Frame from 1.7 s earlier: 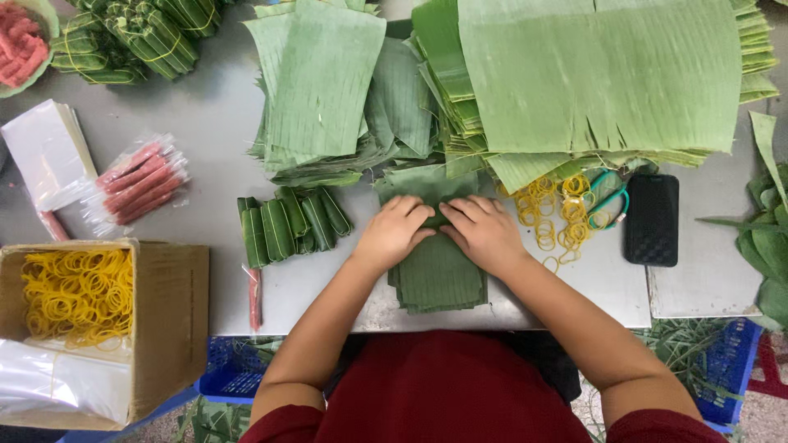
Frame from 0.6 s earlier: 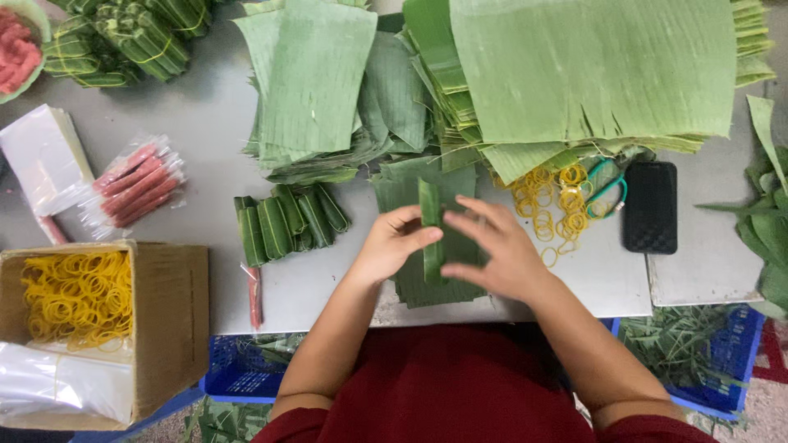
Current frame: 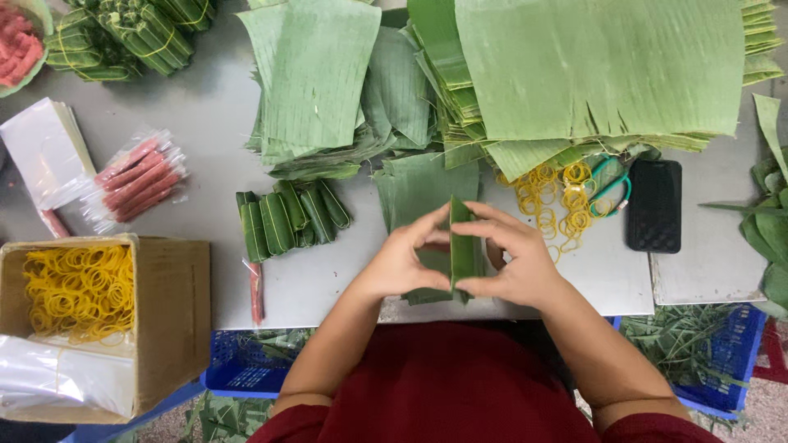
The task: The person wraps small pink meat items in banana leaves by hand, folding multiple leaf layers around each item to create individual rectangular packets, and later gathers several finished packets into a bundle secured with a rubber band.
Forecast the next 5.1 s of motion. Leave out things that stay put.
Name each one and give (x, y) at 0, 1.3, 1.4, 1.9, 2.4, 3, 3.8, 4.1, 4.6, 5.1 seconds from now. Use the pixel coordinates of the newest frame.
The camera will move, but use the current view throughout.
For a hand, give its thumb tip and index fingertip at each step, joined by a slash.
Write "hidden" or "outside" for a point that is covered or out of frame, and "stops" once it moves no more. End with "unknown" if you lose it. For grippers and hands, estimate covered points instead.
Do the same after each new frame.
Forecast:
folded banana leaf packet: (462, 246) (479, 278) (480, 275) (481, 279) (459, 261) (465, 257) (452, 231) (460, 231) (446, 244) (463, 233)
left hand: (453, 286)/(453, 202) (467, 315)/(470, 237) (466, 309)/(481, 242) (471, 313)/(477, 237) (462, 293)/(448, 229) (470, 292)/(451, 221) (460, 263)/(432, 193) (452, 264)/(458, 195) (469, 263)/(415, 205) (481, 272)/(453, 194)
right hand: (463, 285)/(462, 224) (483, 236)/(472, 246) (491, 244)/(475, 253) (482, 245)/(480, 249) (529, 162)/(533, 162) (532, 155)/(527, 142) (471, 270)/(471, 273) (462, 271)/(472, 270) (515, 241)/(479, 216) (467, 270)/(457, 235)

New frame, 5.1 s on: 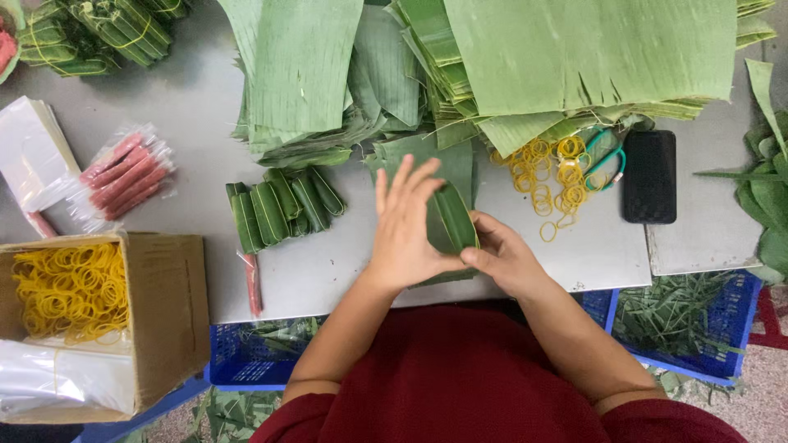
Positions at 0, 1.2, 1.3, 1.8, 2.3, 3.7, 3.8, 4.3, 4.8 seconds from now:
folded banana leaf packet: (454, 219) (322, 243) (310, 246) stops
large pale banana leaf sheet: (591, 47) (614, 39) (569, 62) (498, 86) (787, 30) (654, 20) stops
torn banana leaf piece: hidden hidden hidden (414, 149) (127, 247) (406, 200) (407, 202) (466, 198) (176, 190)
narrow yellow-green banana leaf strip: hidden hidden hidden (564, 36) (564, 36) (564, 36) (562, 49) (479, 113) (705, 27)
left hand: (475, 257)/(442, 179) (348, 216)/(317, 180) (389, 212)/(374, 165) (387, 187)/(386, 158) (156, 267)/(97, 216) (421, 211)/(436, 194) (406, 200)/(431, 189) (455, 160)/(461, 152) (236, 224)/(211, 181)
right hand: (462, 256)/(450, 221) (580, 95)/(579, 69) (529, 142)/(513, 120) (605, 121)/(595, 94) (720, 5)/outside (537, 143)/(530, 120) (542, 139)/(534, 127) (508, 228)/(489, 221) (660, 96)/(677, 68)

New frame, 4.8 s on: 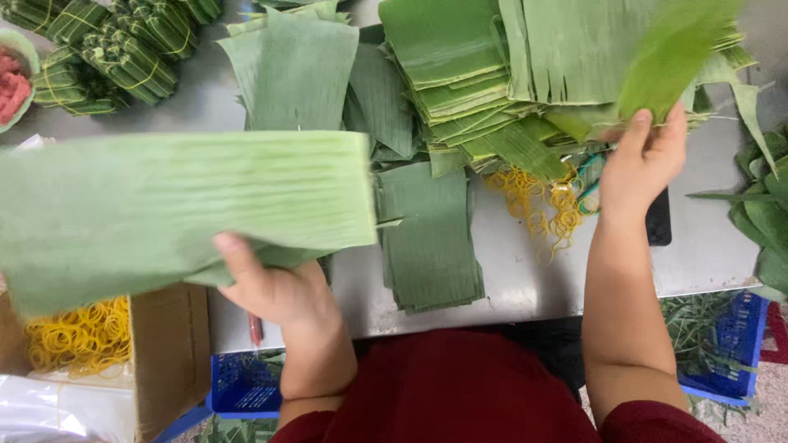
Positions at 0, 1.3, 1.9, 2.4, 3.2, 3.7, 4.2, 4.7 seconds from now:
pink meat stick in plastic wrap: (255, 326) (255, 326) (255, 326) (255, 326) (273, 295) (283, 276) (418, 239) (428, 252)
torn banana leaf piece: (185, 209) (464, 247) (445, 266) (406, 240) (442, 183) (426, 222) stops
narrow yellow-green banana leaf strip: (671, 55) (551, 77) stops
left hand: (239, 240)/(217, 201) (446, 283)/(460, 266) (441, 242)/(452, 235) (393, 214)/(405, 212) (276, 282)/(265, 276) (301, 283)/(288, 266) (407, 237)/(408, 229) (405, 246)/(388, 258)
right hand: (640, 118)/(654, 91) (481, 208)/(473, 186) (470, 229)/(474, 216) (560, 253)/(570, 203) (443, 236)/(436, 230) (418, 269)/(412, 248) (453, 251)/(436, 247) (458, 253)/(465, 270)

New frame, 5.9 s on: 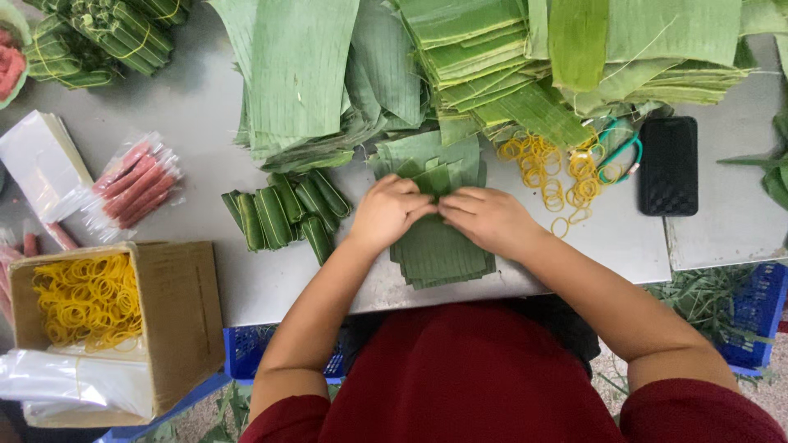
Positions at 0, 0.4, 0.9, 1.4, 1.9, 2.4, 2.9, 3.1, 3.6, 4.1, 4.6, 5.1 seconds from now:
folded banana leaf packet: (436, 201) (430, 227) (440, 206) (433, 211) (430, 188) (420, 189) (416, 188) (434, 212) (440, 232) (428, 232) (460, 271) (465, 258)
torn banana leaf piece: (431, 182) (426, 203) hidden hidden hidden hidden hidden hidden hidden hidden hidden hidden
left hand: (431, 210)/(428, 198) (426, 286)/(433, 261) (432, 207)/(429, 200) (430, 221)/(426, 207) (431, 202)/(424, 184) (420, 198)/(412, 180) (425, 195)/(409, 167) (431, 215)/(437, 187) (437, 228)/(441, 210) (442, 275)/(431, 205) (434, 275)/(473, 236) (464, 295)/(449, 217)
right hand: (450, 226)/(442, 209) (448, 241)/(440, 220) (452, 214)/(454, 189) (440, 222)/(437, 202) (438, 199)/(437, 180) (441, 200)/(427, 183) (435, 201)/(427, 166) (444, 213)/(439, 168) (447, 272)/(433, 212) (438, 267)/(423, 221) (437, 280)/(434, 268) (466, 225)/(459, 234)

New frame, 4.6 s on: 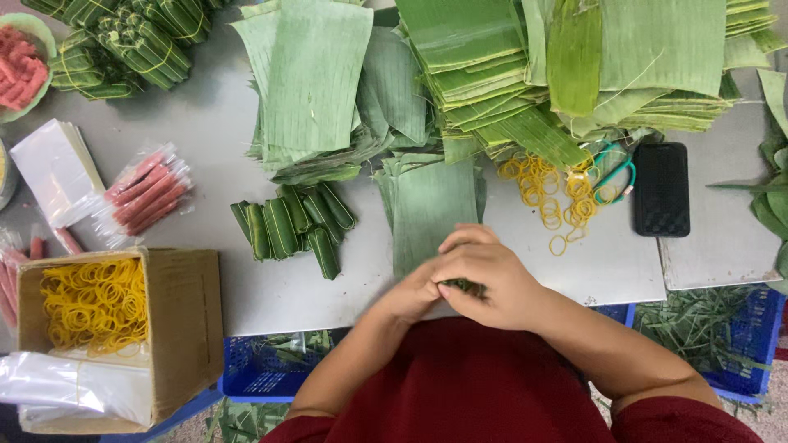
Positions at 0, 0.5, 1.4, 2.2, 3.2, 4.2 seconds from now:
folded banana leaf packet: (464, 284) (469, 274) (482, 268) (450, 253) (475, 271) (445, 267)
left hand: (439, 288)/(476, 253) (468, 309)/(454, 233) (491, 298)/(469, 235) (459, 291)/(434, 220) (468, 308)/(460, 231) (466, 284)/(427, 233)
right hand: (443, 291)/(440, 280) (470, 242)/(463, 251) (500, 221)/(498, 218) (576, 169)/(584, 169) (496, 223)/(485, 239) (461, 266)/(446, 227)

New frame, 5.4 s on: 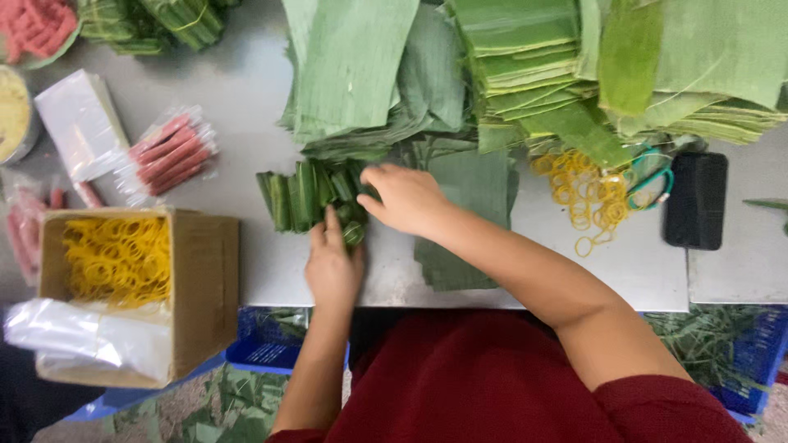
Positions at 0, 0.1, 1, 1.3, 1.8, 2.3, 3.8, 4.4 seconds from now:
bunch of banana leaf packets: (315, 197) (319, 203) (330, 213) (395, 230) (464, 218) (446, 216) (469, 232) (334, 362)
left hand: (359, 245)/(330, 211) (367, 249)/(335, 212) (323, 216)/(289, 174) (431, 286)/(335, 181) (481, 272)/(417, 179) (469, 265)/(402, 185) (469, 293)/(444, 189) (379, 369)/(293, 357)
right hand: (361, 209)/(370, 189) (350, 206)/(355, 172) (332, 230)/(334, 161) (420, 286)/(405, 161) (467, 275)/(507, 165) (453, 269)/(479, 168) (481, 284)/(474, 193) (380, 365)/(293, 326)

